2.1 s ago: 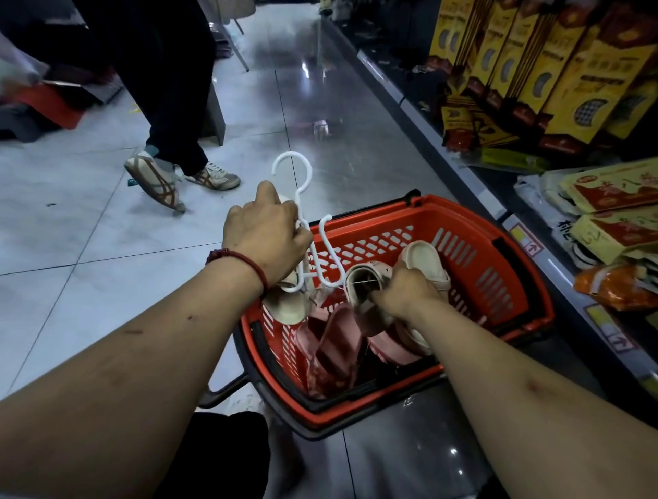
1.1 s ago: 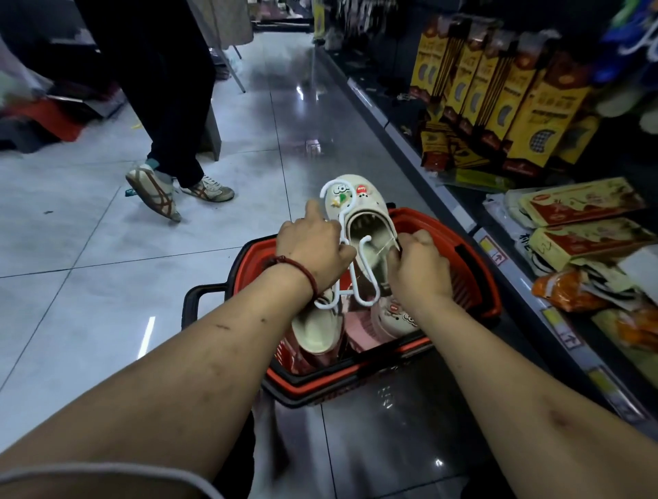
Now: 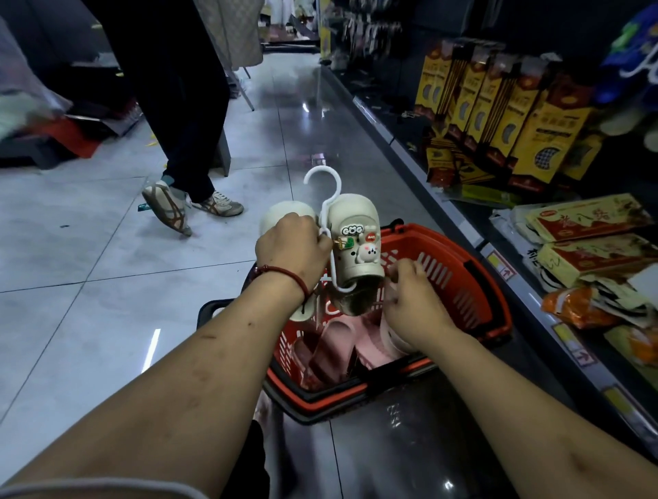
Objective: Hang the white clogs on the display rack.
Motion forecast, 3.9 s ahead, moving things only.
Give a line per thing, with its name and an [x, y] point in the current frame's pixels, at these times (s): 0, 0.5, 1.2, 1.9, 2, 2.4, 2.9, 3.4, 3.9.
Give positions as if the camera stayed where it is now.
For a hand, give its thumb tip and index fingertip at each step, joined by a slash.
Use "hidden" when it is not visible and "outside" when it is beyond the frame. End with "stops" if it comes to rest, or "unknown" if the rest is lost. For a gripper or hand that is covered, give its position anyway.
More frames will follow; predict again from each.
white clog with charms: [288, 231] [311, 227] [524, 254] outside hidden hidden outside outside hidden
white clog with charms: [356, 247] [380, 238] outside hidden hidden hidden hidden hidden hidden
white plastic shoe hanger: [328, 228] [349, 223] [622, 219] hidden hidden hidden hidden hidden hidden
left hand: [322, 228]/[311, 238] [343, 227]/[338, 239] [570, 258]/[562, 258] outside unknown
right hand: [388, 299]/[388, 275] [352, 269]/[350, 267] [594, 257]/[576, 279] outside unknown

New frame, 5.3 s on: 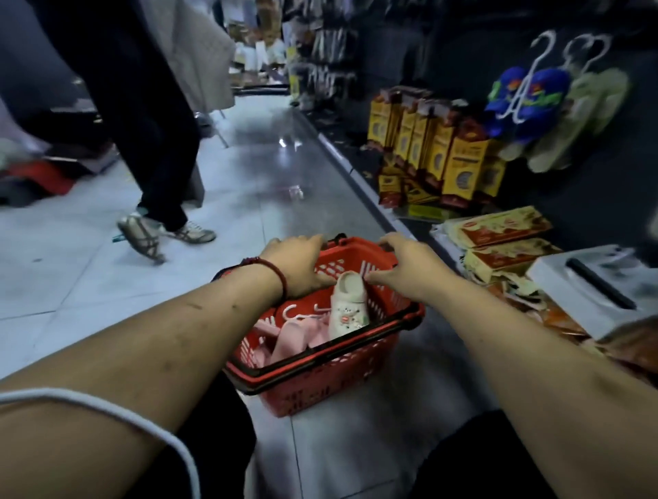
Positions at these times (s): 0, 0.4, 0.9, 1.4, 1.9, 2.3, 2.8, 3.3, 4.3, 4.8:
white clog with charms: [349, 307] [342, 299] [341, 304] [310, 274] [294, 245] [284, 233] [286, 228] [271, 249] [341, 319] [344, 322]
white clog with charms and tag: hidden hidden hidden [333, 304] [333, 304] [329, 301] [289, 300] [295, 311] [311, 305] [310, 317]
left hand: [339, 279]/[325, 244] [308, 297]/[306, 277] [303, 297]/[306, 286] [283, 283]/[283, 271] [303, 253]/[283, 244] [286, 231]/[263, 224] [270, 221]/[260, 218] [259, 237]/[248, 223] [304, 329]/[306, 328] [303, 310]/[306, 291]
right hand: [361, 274]/[378, 240] [346, 302]/[354, 276] [344, 310]/[350, 298] [333, 267]/[338, 272] [322, 244]/[316, 250] [352, 293]/[350, 297] [303, 309]/[305, 301] [334, 284]/[329, 258] [358, 317]/[360, 321] [359, 322]/[363, 316]

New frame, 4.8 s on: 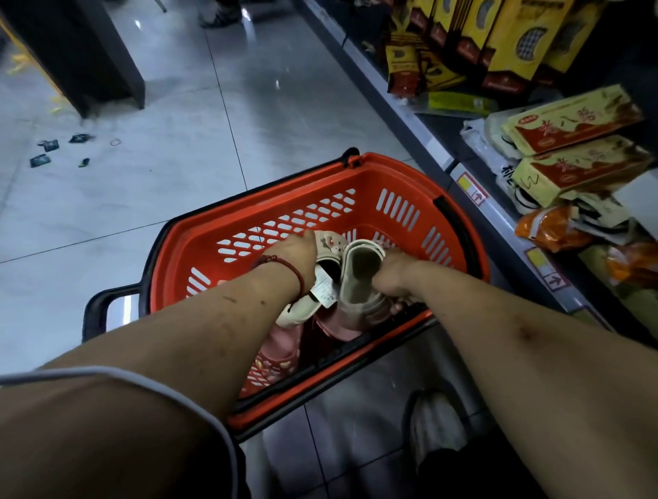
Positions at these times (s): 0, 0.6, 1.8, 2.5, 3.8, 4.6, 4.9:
white clog with charms: [362, 283] [339, 278] [335, 307] stops
white clog with charms and tag: [314, 280] [290, 286] [275, 299] [279, 301] [281, 303] [274, 310] [274, 310]
white plastic shoe hanger: hidden hidden hidden hidden [313, 256] [300, 238] [270, 289]
left hand: [303, 272]/[304, 242] [267, 283]/[261, 278] [278, 301]/[260, 283] [283, 284]/[279, 264] [269, 310]/[271, 284] [245, 270]/[242, 263] [214, 256]/[226, 257]
right hand: [384, 283]/[386, 269] [362, 281]/[371, 237] [380, 291]/[362, 276] [380, 271]/[385, 265] [313, 215]/[319, 223] [337, 240]/[335, 240] [359, 241]/[342, 239]

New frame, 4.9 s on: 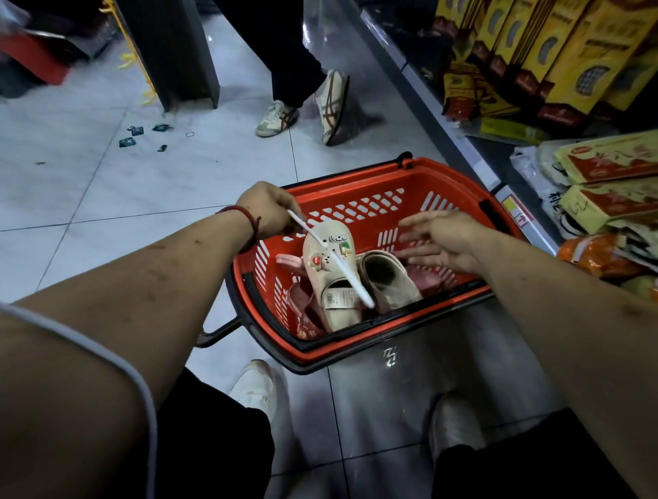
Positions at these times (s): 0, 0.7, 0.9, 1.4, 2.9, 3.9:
white clog with charms and tag: [333, 276] [333, 276] [333, 276] [336, 272] [337, 268] [324, 223]
white plastic shoe hanger: [334, 257] [357, 261] [361, 262] [377, 265] [350, 231] [352, 207]
left hand: [290, 224]/[301, 226] [316, 217]/[315, 214] [325, 220]/[318, 218] [332, 290]/[332, 241] [342, 243]/[323, 230] [348, 207]/[337, 220]
right hand: [414, 230]/[398, 228] [352, 262]/[351, 262] [368, 266]/[368, 263] [382, 264]/[384, 259] [362, 244]/[351, 230] [372, 253]/[373, 231]

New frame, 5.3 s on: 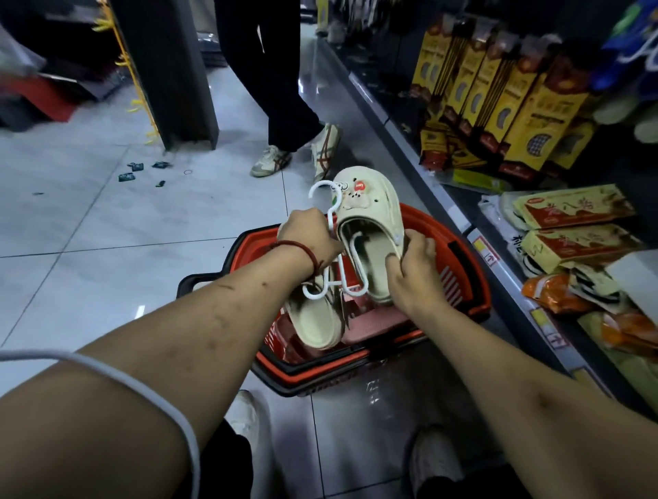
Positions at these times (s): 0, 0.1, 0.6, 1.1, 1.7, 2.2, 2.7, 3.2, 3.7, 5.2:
white clog with charms: [370, 228] [367, 230] [340, 226] [349, 204] [504, 163] outside hidden hidden hidden hidden
white clog with charms and tag: [313, 298] [309, 290] [275, 221] [282, 200] [408, 179] outside hidden hidden hidden outside
white plastic shoe hanger: [333, 245] [325, 235] [310, 198] [319, 185] [433, 146] outside hidden hidden hidden hidden
left hand: [338, 239]/[324, 248] [330, 231]/[317, 237] [302, 197]/[295, 212] [314, 185]/[313, 202] [427, 172]/[440, 172] outside unknown
right hand: [392, 255]/[402, 233] [387, 260]/[399, 235] [356, 289]/[364, 244] [347, 219]/[350, 224] [453, 214]/[453, 211] outside unknown

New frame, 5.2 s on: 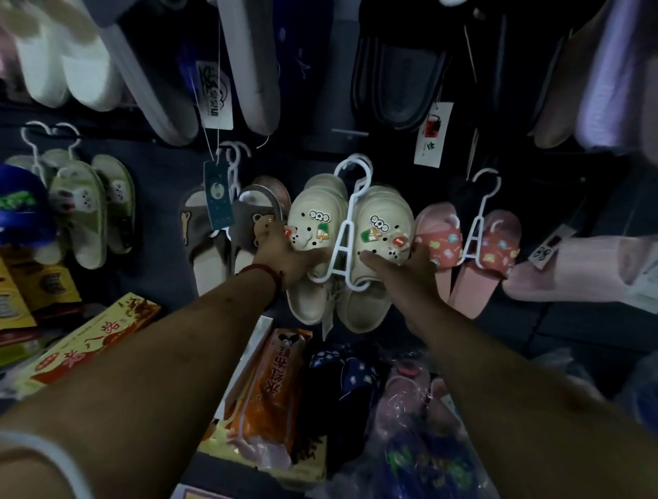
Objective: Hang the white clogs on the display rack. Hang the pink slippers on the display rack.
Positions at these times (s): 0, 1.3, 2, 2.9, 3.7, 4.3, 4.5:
white clog with charms: [378, 250] [392, 312] hidden hidden hidden hidden hidden
white clog with charms and tag: [314, 245] [291, 283] hidden hidden hidden hidden hidden
left hand: [333, 254]/[299, 238] [130, 484]/[100, 360] unknown
right hand: [358, 253]/[393, 242] [159, 445]/[211, 335] unknown

